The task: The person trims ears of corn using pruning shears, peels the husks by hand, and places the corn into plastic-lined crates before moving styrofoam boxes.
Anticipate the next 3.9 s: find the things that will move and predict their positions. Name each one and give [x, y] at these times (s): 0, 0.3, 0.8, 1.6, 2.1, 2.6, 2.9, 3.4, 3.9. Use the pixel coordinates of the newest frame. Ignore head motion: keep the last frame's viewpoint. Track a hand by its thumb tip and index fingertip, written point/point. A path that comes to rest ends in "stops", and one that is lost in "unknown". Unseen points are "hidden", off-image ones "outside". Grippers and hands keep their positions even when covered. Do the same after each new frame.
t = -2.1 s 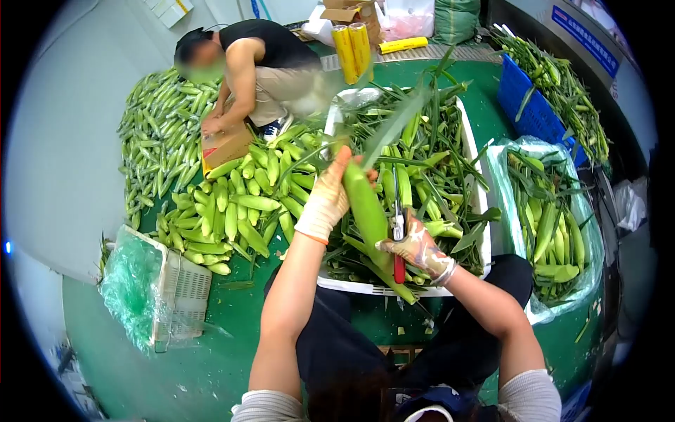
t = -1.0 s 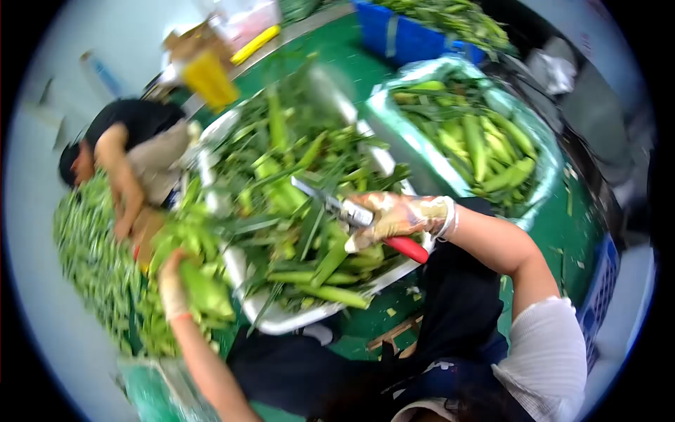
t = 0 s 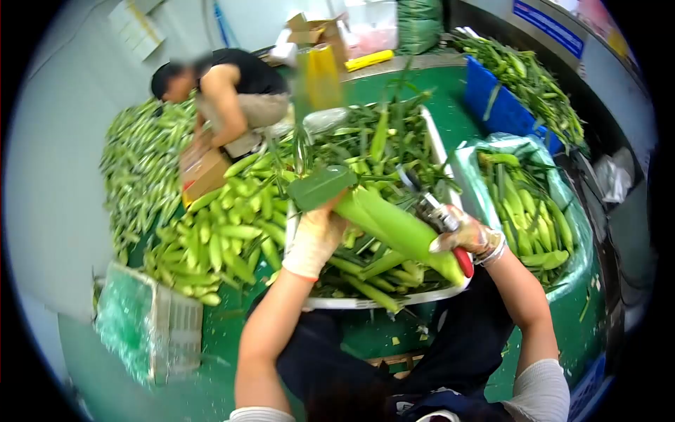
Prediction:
red-handled pruning shears: [443, 218] [390, 244] [361, 238] [413, 209] [381, 243] [380, 235] [380, 241] [451, 205] [555, 260]
green ear of corn: [392, 225] [282, 196] [312, 200] [268, 221] [338, 217] [339, 234] [315, 246] [258, 210] hidden
pale green corn husk: hidden hidden hidden [376, 180] [394, 170] stops
left hand: [331, 188]/[342, 184] [230, 201]/[234, 192] [254, 202]/[258, 196] [222, 189]/[234, 192] [338, 187]/[338, 185] [354, 233]/[337, 211] [334, 236]/[332, 225] [221, 187]/[232, 183] [211, 152]/[217, 151]
right hand: [431, 247]/[419, 212] [368, 261]/[390, 231] [347, 251]/[365, 231] [394, 224]/[408, 201] [360, 260]/[371, 234] [372, 255]/[378, 236] [369, 263]/[373, 257] [445, 223]/[442, 226] [548, 254]/[552, 262]

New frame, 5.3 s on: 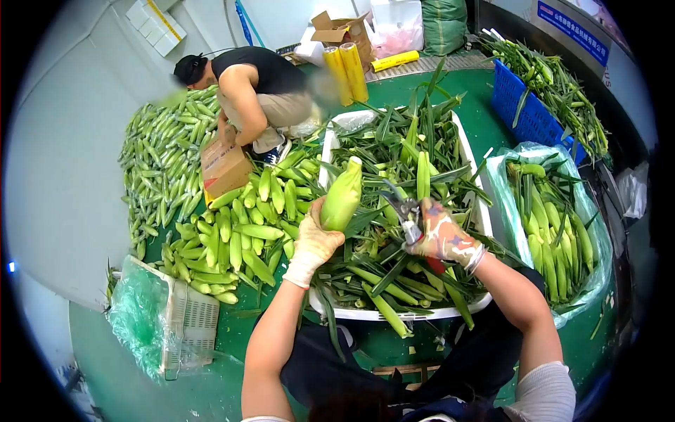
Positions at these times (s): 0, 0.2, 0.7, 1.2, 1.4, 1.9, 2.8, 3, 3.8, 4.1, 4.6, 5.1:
red-handled pruning shears: [412, 230] [410, 233] [441, 236] [398, 251] [400, 253] [456, 207] [409, 245] [415, 248] [586, 243] [588, 255] [570, 238] [392, 258]
green ear of corn: [342, 198] [360, 202] [343, 217] [377, 204] [377, 216] [305, 231] [360, 229] [367, 239] [260, 183] hidden hidden hidden
green ear of corn: [580, 227] [580, 227] [580, 227] [580, 227] [580, 227] [580, 227] [580, 227] [580, 227] [580, 227] [581, 228] [522, 204] [299, 191]
pale green corn husk: hidden hidden hidden hidden hidden [411, 159] [441, 179] stops
left hand: [342, 232]/[329, 199] [349, 230]/[342, 203] [329, 222]/[340, 204] [335, 185]/[365, 193] [362, 183]/[397, 195] [253, 191]/[271, 196] [360, 254]/[348, 228] [357, 262]/[354, 231] [251, 185]/[247, 185] [238, 165]/[245, 165] [396, 221]/[402, 209] [238, 204]/[248, 202]
right hand: [408, 246]/[423, 209] [399, 254]/[413, 222] [426, 248]/[440, 232] [389, 264]/[394, 236] [395, 271]/[392, 246] [439, 217]/[452, 192] [402, 268]/[401, 234] [410, 271]/[410, 257] [584, 247]/[592, 245] [590, 253]/[594, 256] [558, 239]/[545, 248] [375, 273]/[409, 232]

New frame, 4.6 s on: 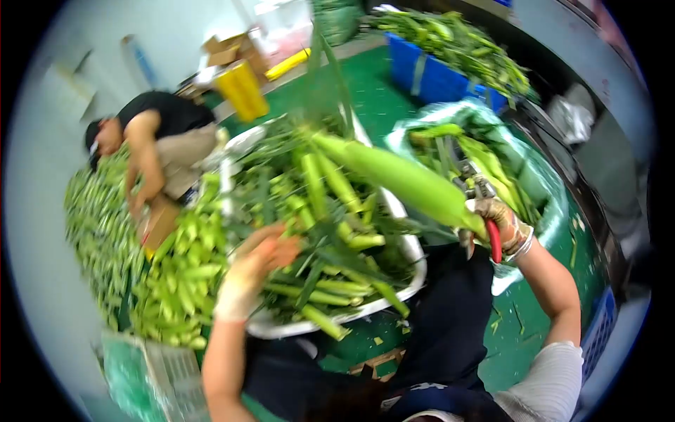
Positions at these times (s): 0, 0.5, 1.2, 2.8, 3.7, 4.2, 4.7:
red-handled pruning shears: [484, 198] [293, 272] [289, 257] [479, 165] [482, 170] [506, 180] [316, 260]
green ear of corn: [406, 181] [206, 229] [261, 247] [190, 222] hidden hidden hidden
green ear of corn: hidden hidden hidden [459, 167] [469, 159] [469, 163] [216, 234]
left hand: [258, 245]/[275, 227] [157, 258]/[163, 254] [204, 219]/[220, 217] [148, 209]/[155, 207] [250, 259]/[251, 261] [263, 253]/[268, 252] [165, 236]/[172, 235]
right hand: [468, 204]/[455, 217] [278, 291]/[305, 241] [275, 278]/[281, 256] [483, 176]/[488, 167] [484, 173]/[492, 168] [496, 186]/[506, 178] [303, 284]/[319, 251]

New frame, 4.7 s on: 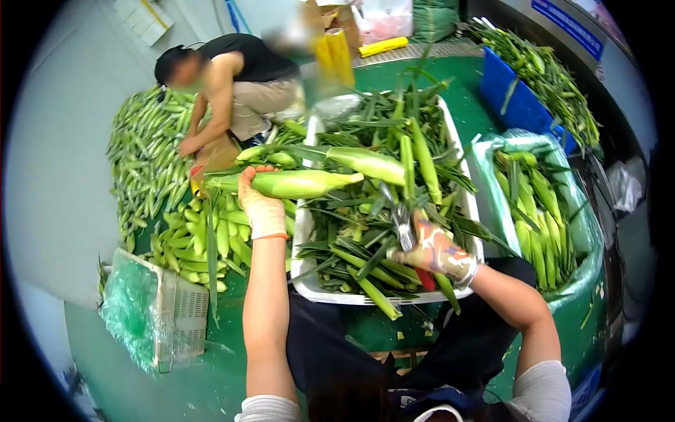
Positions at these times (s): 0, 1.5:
red-handled pruning shears: [407, 235] [393, 224]
green ear of corn: [295, 184] [325, 253]
left hand: [247, 168]/[255, 170] [350, 240]/[353, 225]
right hand: [391, 255]/[409, 228] [384, 252]/[385, 234]

